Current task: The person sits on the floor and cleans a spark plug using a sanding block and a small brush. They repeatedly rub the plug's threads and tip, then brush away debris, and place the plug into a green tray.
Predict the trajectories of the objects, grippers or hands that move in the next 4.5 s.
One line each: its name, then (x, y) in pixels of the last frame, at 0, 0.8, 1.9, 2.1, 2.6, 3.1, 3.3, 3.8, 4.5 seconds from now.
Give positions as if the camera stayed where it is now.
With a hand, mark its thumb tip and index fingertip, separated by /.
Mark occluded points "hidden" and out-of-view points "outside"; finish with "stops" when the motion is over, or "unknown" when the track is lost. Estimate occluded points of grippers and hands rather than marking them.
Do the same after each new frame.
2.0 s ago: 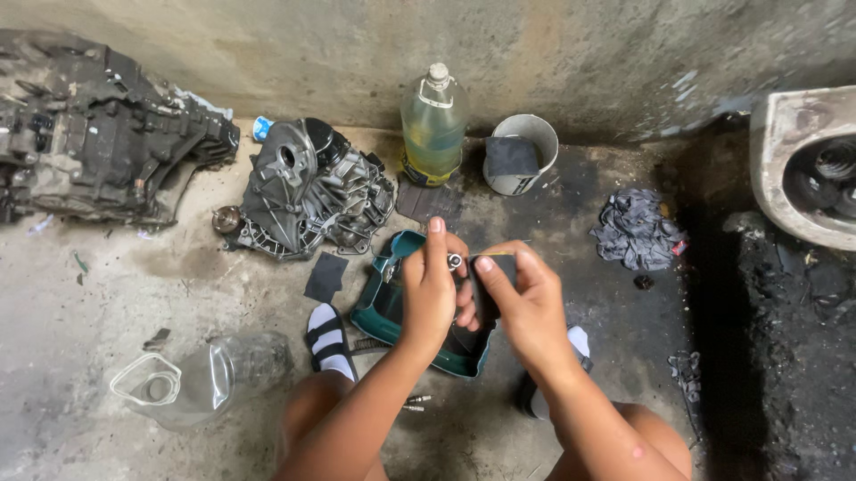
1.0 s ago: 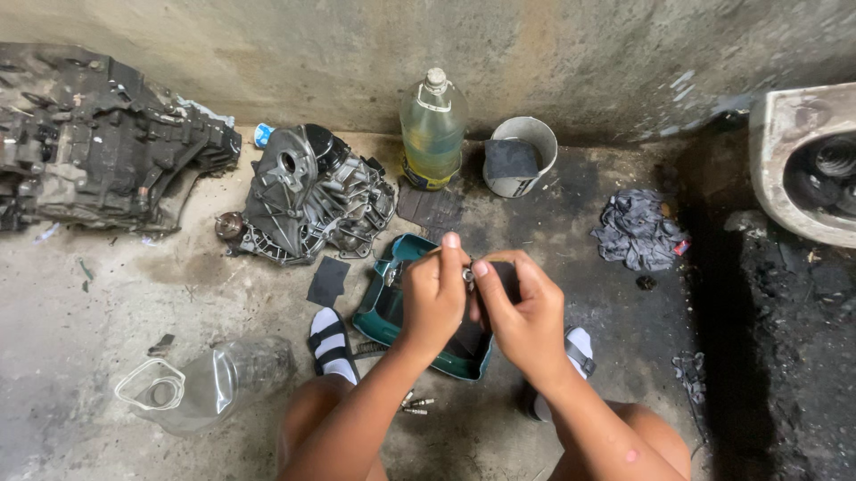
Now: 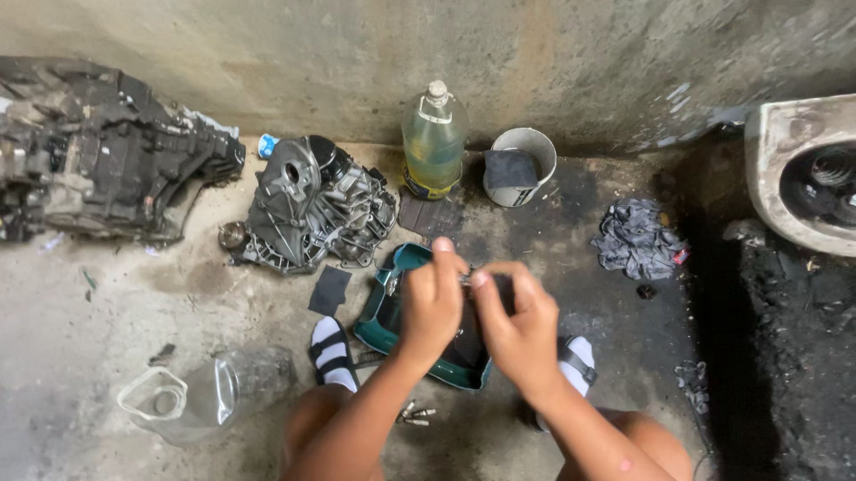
spark plug: (465, 279) (457, 281) (457, 275) (470, 285) (489, 308) (469, 263) (454, 285) (466, 292) (472, 346)
folded dark sandpaper block: (499, 293) (488, 290) (494, 290) (502, 287) (525, 261) (528, 258) (502, 262) (542, 275) (566, 350)
left hand: (445, 245)/(465, 274) (439, 258)/(459, 280) (438, 254)/(466, 274) (449, 261)/(465, 275) (471, 278)/(484, 300) (475, 271)/(473, 235) (477, 280)/(477, 249) (471, 317)/(474, 271) (480, 360)/(480, 325)
right hand: (480, 275)/(485, 271) (471, 270)/(470, 272) (478, 274)/(481, 272) (481, 270)/(484, 268) (502, 247)/(507, 252) (512, 241)/(510, 236) (472, 256)/(477, 256) (552, 265)/(532, 248) (533, 345)/(542, 334)

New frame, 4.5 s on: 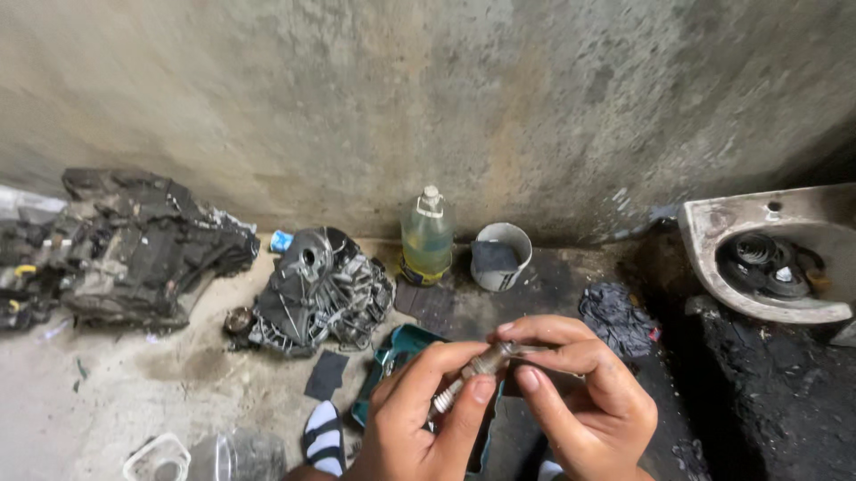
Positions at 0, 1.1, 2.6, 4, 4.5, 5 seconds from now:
spark plug: (473, 373) (505, 384) (533, 374) (491, 363) (429, 413) (428, 415)
folded dark sandpaper block: (548, 373) (573, 395) (588, 398) (573, 381) (562, 310) (586, 322)
left hand: (481, 383)/(479, 356) (522, 396)/(500, 366) (519, 409)/(528, 365) (490, 365)/(500, 346) (442, 409)/(433, 408) (466, 406)/(453, 412)
right hand: (522, 373)/(528, 360) (537, 375)/(559, 373) (556, 385)/(579, 388) (542, 372)/(551, 359) (553, 319)/(564, 310) (564, 318)/(570, 312)

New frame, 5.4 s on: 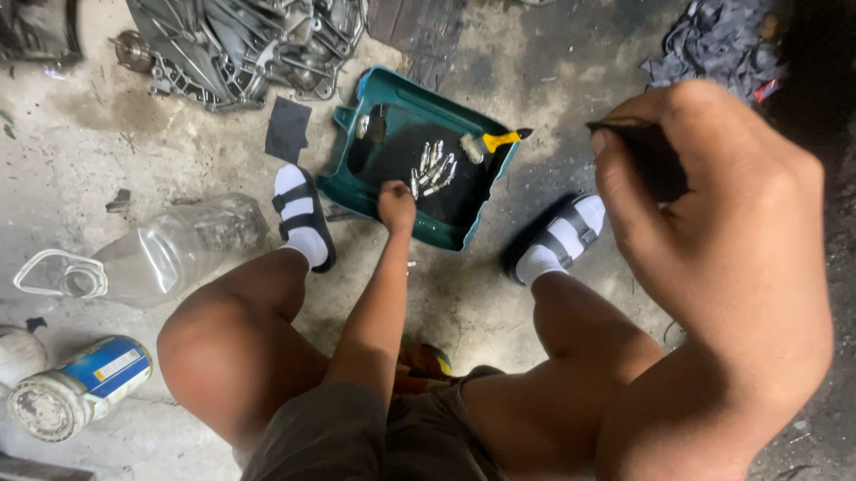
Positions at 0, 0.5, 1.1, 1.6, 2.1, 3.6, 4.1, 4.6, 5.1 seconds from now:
folded dark sandpaper block: (649, 155) (668, 130) (531, 152) (518, 122) (501, 85) (472, 162) (514, 174) (507, 177) (499, 185)
spark plug: (385, 262) (385, 262) (385, 259) (373, 254) (346, 180) (360, 184) (405, 199) (409, 179) (389, 185)
left hand: (405, 145)/(406, 141) (363, 234)/(365, 247) (396, 247)/(382, 235) (386, 209)/(378, 211) (342, 38)/(371, 82) (386, 143)/(420, 140) (446, 187)/(458, 156) (428, 171)/(460, 157) (427, 177)/(454, 147)
right hand: (605, 139)/(625, 134) (637, 138)/(643, 126) (508, 149)/(512, 136) (490, 113)/(505, 100) (473, 76)/(489, 68) (450, 153)/(448, 143) (492, 149)/(488, 146) (495, 147)/(487, 141) (492, 163)/(479, 156)

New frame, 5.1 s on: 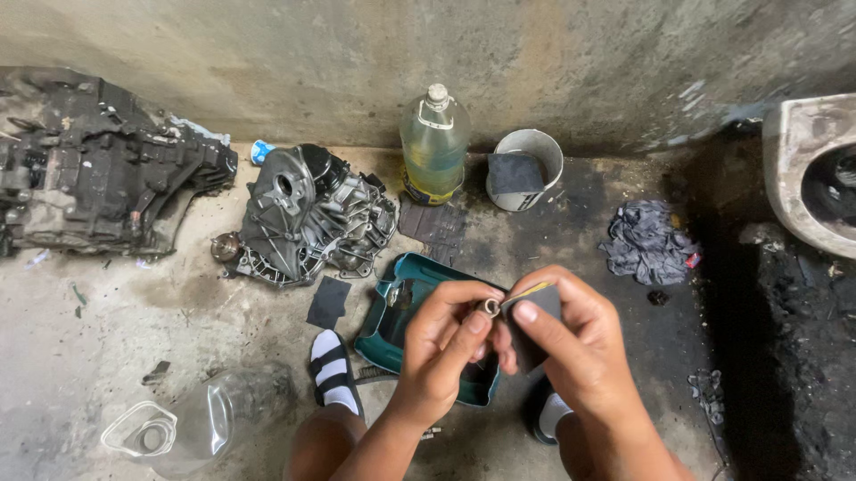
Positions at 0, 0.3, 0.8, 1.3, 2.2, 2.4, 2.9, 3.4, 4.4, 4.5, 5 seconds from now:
folded dark sandpaper block: (532, 322) (528, 320) (521, 312) (551, 275) (533, 300) (538, 300) (535, 305) (525, 295) (514, 299) (521, 296) (519, 306)
spark plug: (490, 309) (486, 302) (484, 287) (482, 295) (465, 313) (469, 319) (469, 314) (471, 300) (474, 294) (480, 306) (485, 300)
left hand: (482, 319)/(496, 299) (475, 314)/(487, 295) (480, 304)/(487, 290) (470, 300)/(484, 295) (484, 303)/(487, 290) (493, 308)/(491, 296) (484, 313)/(487, 294) (483, 309)/(479, 290) (482, 307)/(477, 291) (488, 312)/(486, 296) (485, 316)/(485, 303)
right hand: (526, 307)/(515, 304) (511, 308)/(509, 307) (501, 295)/(518, 303) (533, 252)/(537, 257) (506, 283)/(510, 286) (505, 284)/(516, 290) (508, 287)/(519, 292) (509, 277)/(515, 281) (507, 277)/(507, 281) (513, 274)/(512, 282) (516, 278)/(517, 286)

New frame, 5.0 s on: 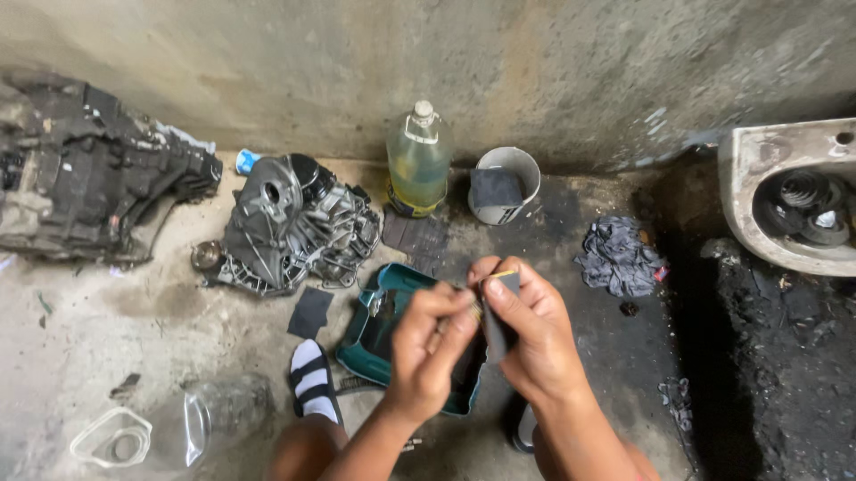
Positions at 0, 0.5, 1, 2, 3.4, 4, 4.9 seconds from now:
folded dark sandpaper block: (500, 310) (496, 313) (493, 316) (506, 318) (506, 317) (500, 319) (497, 330)
spark plug: (468, 305) (467, 307) (463, 312) (469, 316) (471, 329) (467, 329) (462, 332)
left hand: (468, 321)/(468, 307) (465, 317)/(467, 308) (454, 317)/(458, 309) (458, 319)/(465, 308) (462, 329)/(463, 327) (452, 331)/(454, 331) (450, 330)/(448, 330)
right hand: (497, 284)/(498, 291) (492, 282)/(494, 290) (484, 286)/(488, 295) (488, 301)/(495, 312) (485, 309)/(497, 319) (479, 311)/(493, 321) (477, 314)/(496, 324)

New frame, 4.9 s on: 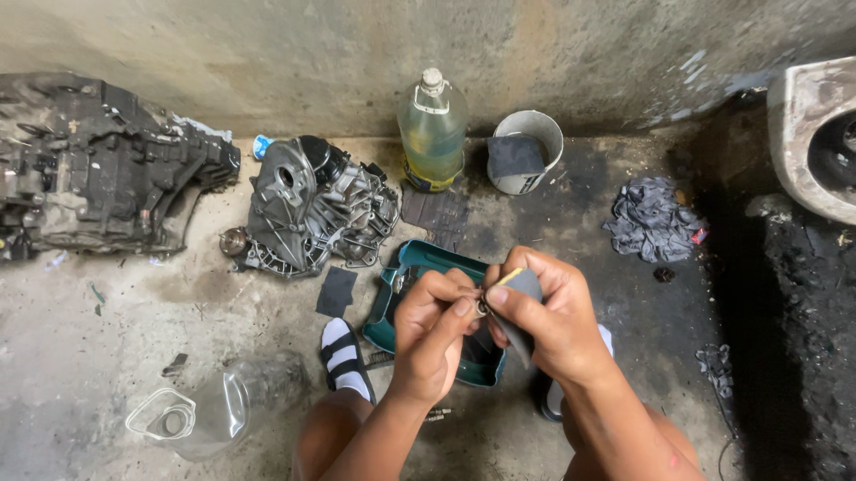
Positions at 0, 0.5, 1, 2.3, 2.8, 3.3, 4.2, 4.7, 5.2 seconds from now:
folded dark sandpaper block: (516, 305) (511, 306) (513, 310) (492, 312) (492, 307) (503, 303) (496, 294) (481, 309) (471, 311)
spark plug: (480, 307) (474, 307) (475, 311) (463, 281) (466, 305) hidden hidden hidden hidden
left hand: (468, 306)/(465, 306) (457, 304)/(459, 304) (466, 308)/(463, 306) (457, 290)/(459, 293) (457, 289)/(455, 296) (483, 280)/(480, 297) (483, 277)/(477, 301) (472, 279)/(472, 299) (462, 272)/(466, 290)
right hand: (494, 288)/(515, 298) (495, 287)/(513, 302) (489, 297)/(509, 305) (483, 277)/(495, 292) (483, 274)/(487, 292) (512, 256)/(497, 289) (515, 250)/(508, 282) (509, 257)/(502, 283) (501, 258)/(499, 280)

